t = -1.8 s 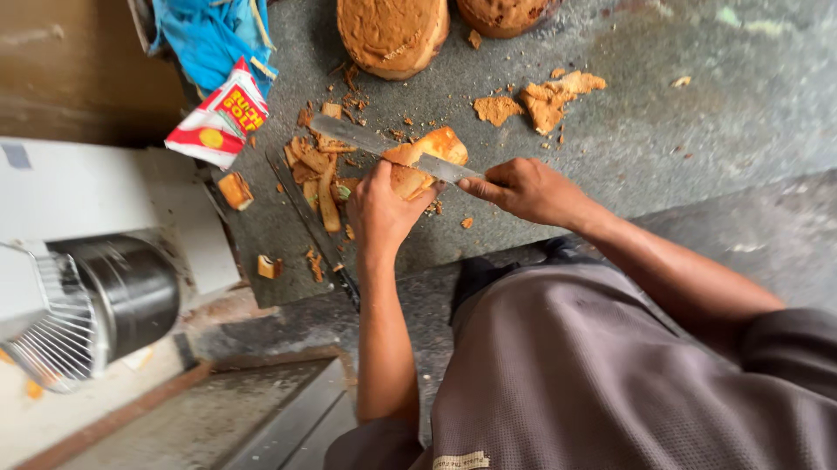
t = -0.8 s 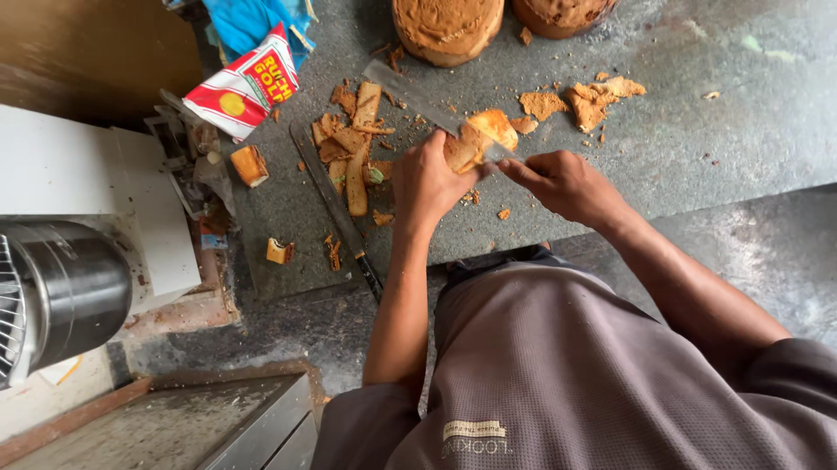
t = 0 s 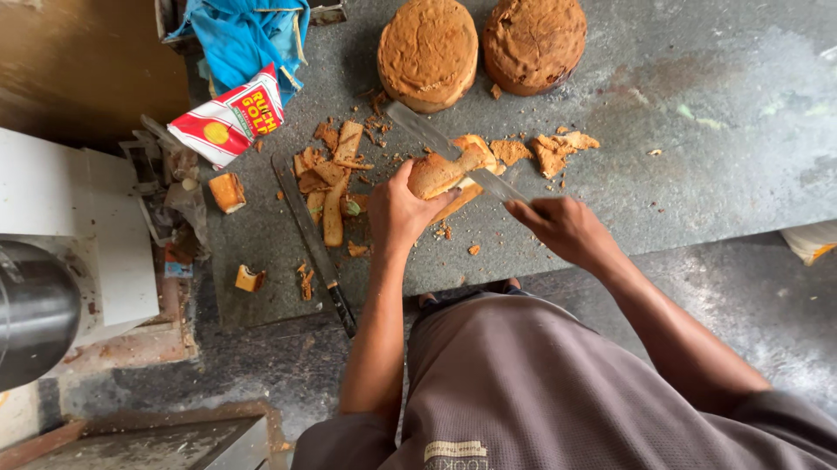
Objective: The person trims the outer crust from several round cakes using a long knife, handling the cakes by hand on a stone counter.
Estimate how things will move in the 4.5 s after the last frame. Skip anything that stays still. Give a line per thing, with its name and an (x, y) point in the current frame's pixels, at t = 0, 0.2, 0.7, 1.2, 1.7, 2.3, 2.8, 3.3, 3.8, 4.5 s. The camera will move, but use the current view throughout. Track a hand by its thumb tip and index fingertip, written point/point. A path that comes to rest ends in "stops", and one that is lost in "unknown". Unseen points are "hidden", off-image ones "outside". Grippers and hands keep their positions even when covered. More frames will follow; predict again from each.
round golden sponge cake: (452, 174) (458, 171) (468, 168) (476, 159) (487, 158) (492, 155) (474, 170) (469, 168) (472, 167) (482, 161)
long knife with green handle: (464, 161) (452, 150) (451, 154) (484, 138) (494, 147) (498, 141) (486, 148) (487, 143) (484, 150) (514, 133)
left hand: (459, 191)/(420, 160) (466, 191)/(429, 163) (478, 199)/(443, 165) (475, 184)/(438, 152) (493, 176)/(461, 154) (494, 182)/(460, 150) (483, 187)/(452, 154) (477, 183)/(445, 157) (482, 180)/(453, 152) (485, 186)/(452, 151)
right hand: (508, 202)/(529, 228) (500, 197)/(528, 227) (499, 197)/(532, 218) (530, 188)/(550, 225) (535, 193)/(558, 229) (534, 186)/(566, 220) (525, 191)/(553, 227) (527, 190)/(556, 228) (522, 193)/(553, 226) (544, 178)/(565, 220)

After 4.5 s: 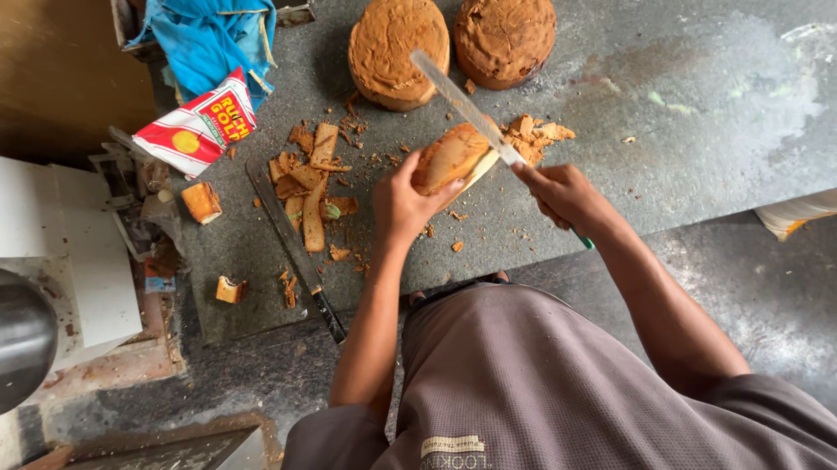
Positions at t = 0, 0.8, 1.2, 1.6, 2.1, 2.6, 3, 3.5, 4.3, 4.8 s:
round golden sponge cake: (456, 159) (445, 182) (457, 171) (460, 168) (437, 183) (462, 169) (479, 160) (446, 181) (442, 167) (463, 163)
long knife with green handle: (487, 129) (451, 156) (453, 149) (447, 153) (446, 165) (459, 149) (457, 152) (447, 161) (467, 160) (475, 162)
left hand: (462, 184)/(427, 151) (451, 192)/(420, 165) (466, 184)/(434, 160) (470, 190)/(436, 177) (446, 202)/(417, 178) (476, 180)/(440, 161) (487, 190)/(453, 160) (454, 195)/(426, 171) (446, 180)/(416, 162) (472, 176)/(439, 169)
right hand: (519, 172)/(543, 212) (498, 195)/(521, 227) (503, 192)/(529, 224) (494, 194)/(531, 222) (499, 206)/(528, 237) (514, 192)/(533, 212) (507, 195)/(533, 219) (500, 200)/(518, 223) (512, 198)/(529, 226) (523, 201)/(549, 231)

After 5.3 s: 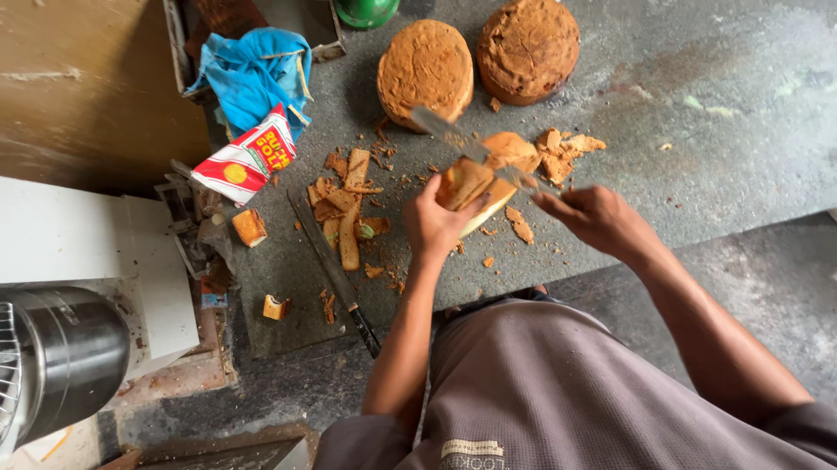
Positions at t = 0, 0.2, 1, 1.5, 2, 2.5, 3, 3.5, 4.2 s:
round golden sponge cake: (485, 178) (476, 190) (478, 176) (473, 183) (480, 176) (471, 177) (480, 181) (479, 168) (467, 177)
long knife with green handle: (492, 159) (479, 171) (482, 153) (497, 175) (479, 146) (487, 162) (479, 158) (476, 159) (486, 174)
left hand: (489, 196)/(461, 184) (483, 210)/(452, 186) (480, 194)/(455, 173) (491, 192)/(458, 177) (485, 197)/(455, 177) (482, 189)/(447, 162) (486, 198)/(457, 171) (492, 184)/(454, 165) (477, 193)/(443, 184)
right hand: (541, 204)/(573, 236) (530, 212)/(561, 242) (529, 197)/(553, 225) (543, 212)/(572, 240) (526, 189)/(553, 219) (536, 201)/(565, 228) (520, 193)/(555, 220) (524, 194)/(554, 216) (537, 211)/(576, 236)

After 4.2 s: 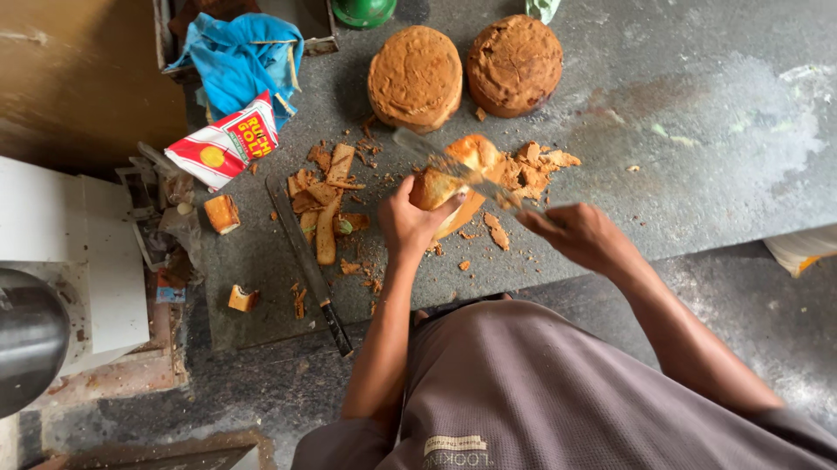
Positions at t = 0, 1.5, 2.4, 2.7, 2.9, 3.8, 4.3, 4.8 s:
round golden sponge cake: (455, 181) (471, 181) (464, 186) (464, 185) (464, 183) (478, 195) (480, 184) (478, 186)
long knife with green handle: (475, 180) (469, 162) (473, 164) (464, 160) (482, 182) (467, 162) stops
left hand: (465, 197)/(431, 186) (477, 196)/(444, 166) (475, 198)/(439, 168) (476, 194)/(440, 167) (477, 192)/(444, 170) (484, 211)/(459, 178) (491, 197)/(460, 172) (486, 201)/(454, 168)
right hand: (521, 219)/(554, 247) (510, 204)/(534, 230) (517, 204)/(546, 238) (510, 206)/(539, 237) (520, 220)/(550, 251) (514, 210)/(543, 239) (515, 209)/(545, 237) (511, 203)/(535, 229)

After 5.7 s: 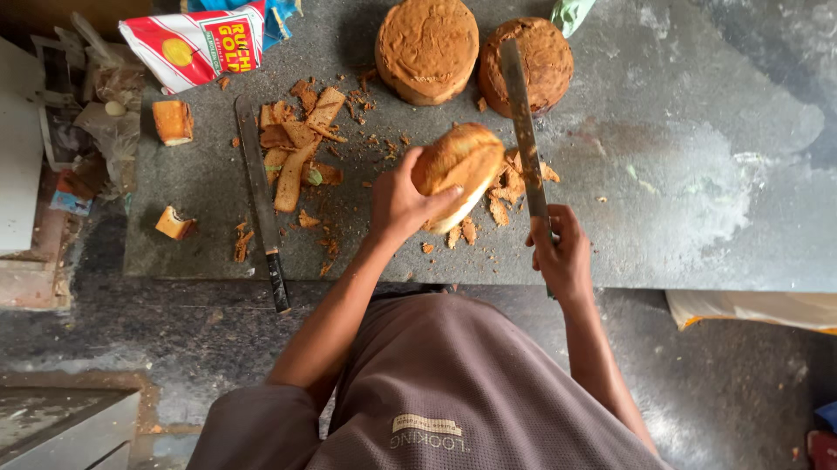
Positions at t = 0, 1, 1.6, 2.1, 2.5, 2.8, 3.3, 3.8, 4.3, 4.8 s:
round golden sponge cake: (459, 174) (455, 181) (453, 203) (431, 215) (432, 194) (441, 187) (444, 189) (442, 182) (415, 173) (402, 185)
long knife with green handle: (528, 154) (473, 155) (462, 135) (455, 149) (497, 153) (481, 170) (463, 162) (451, 158) (464, 172) (534, 175)
left hand: (458, 192)/(430, 154) (465, 169)/(443, 131) (463, 224)/(450, 179) (423, 257)/(406, 211) (440, 229)/(410, 161) (451, 210)/(431, 156) (449, 202)/(428, 151) (428, 177)/(421, 143) (402, 174)/(383, 155) (371, 193)/(364, 174)
right hand: (533, 219)/(534, 218) (500, 235)/(501, 210) (493, 207)/(495, 181) (482, 209)/(482, 191) (504, 214)/(504, 193) (506, 224)/(500, 217) (495, 227)/(494, 217) (480, 225)/(479, 212) (493, 240)/(491, 226) (528, 250)/(557, 226)

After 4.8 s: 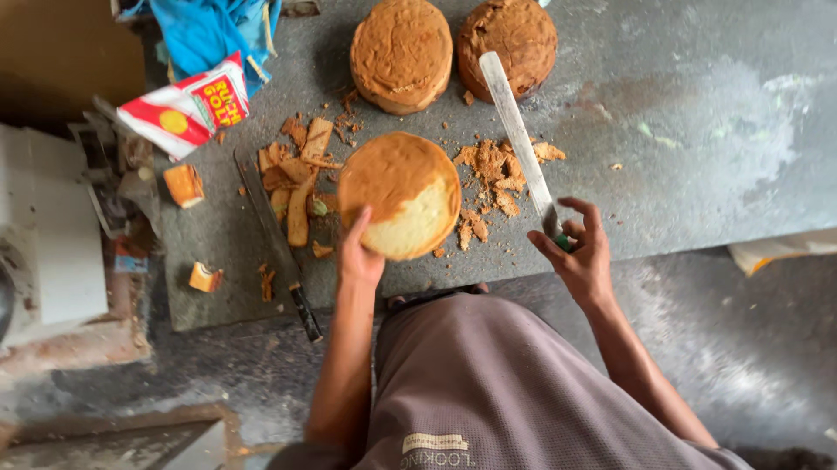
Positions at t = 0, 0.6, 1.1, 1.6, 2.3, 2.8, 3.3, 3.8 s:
round golden sponge cake: (399, 196) (368, 202) (416, 173) (472, 193) (473, 202) (469, 202) (464, 205) (521, 213)
long knife with green handle: (526, 157) (510, 204) (514, 187) (560, 209) (536, 204) (540, 206) (532, 193) (524, 133)
pile of cake crust scraps: (498, 170) (489, 164) (326, 212) stops
left hand: (369, 212)/(362, 192) (297, 220)/(336, 180) (375, 192)/(365, 173) (444, 218)/(440, 228) (418, 187)/(399, 168) (479, 215)/(464, 175) (432, 201)/(393, 186) (495, 191)/(492, 176)
right hand: (536, 235)/(562, 204) (526, 235)/(523, 223) (526, 224)/(528, 211) (560, 251)/(566, 239) (540, 243)/(548, 230) (541, 239)/(544, 230) (527, 232)/(537, 217) (522, 184)/(497, 174)

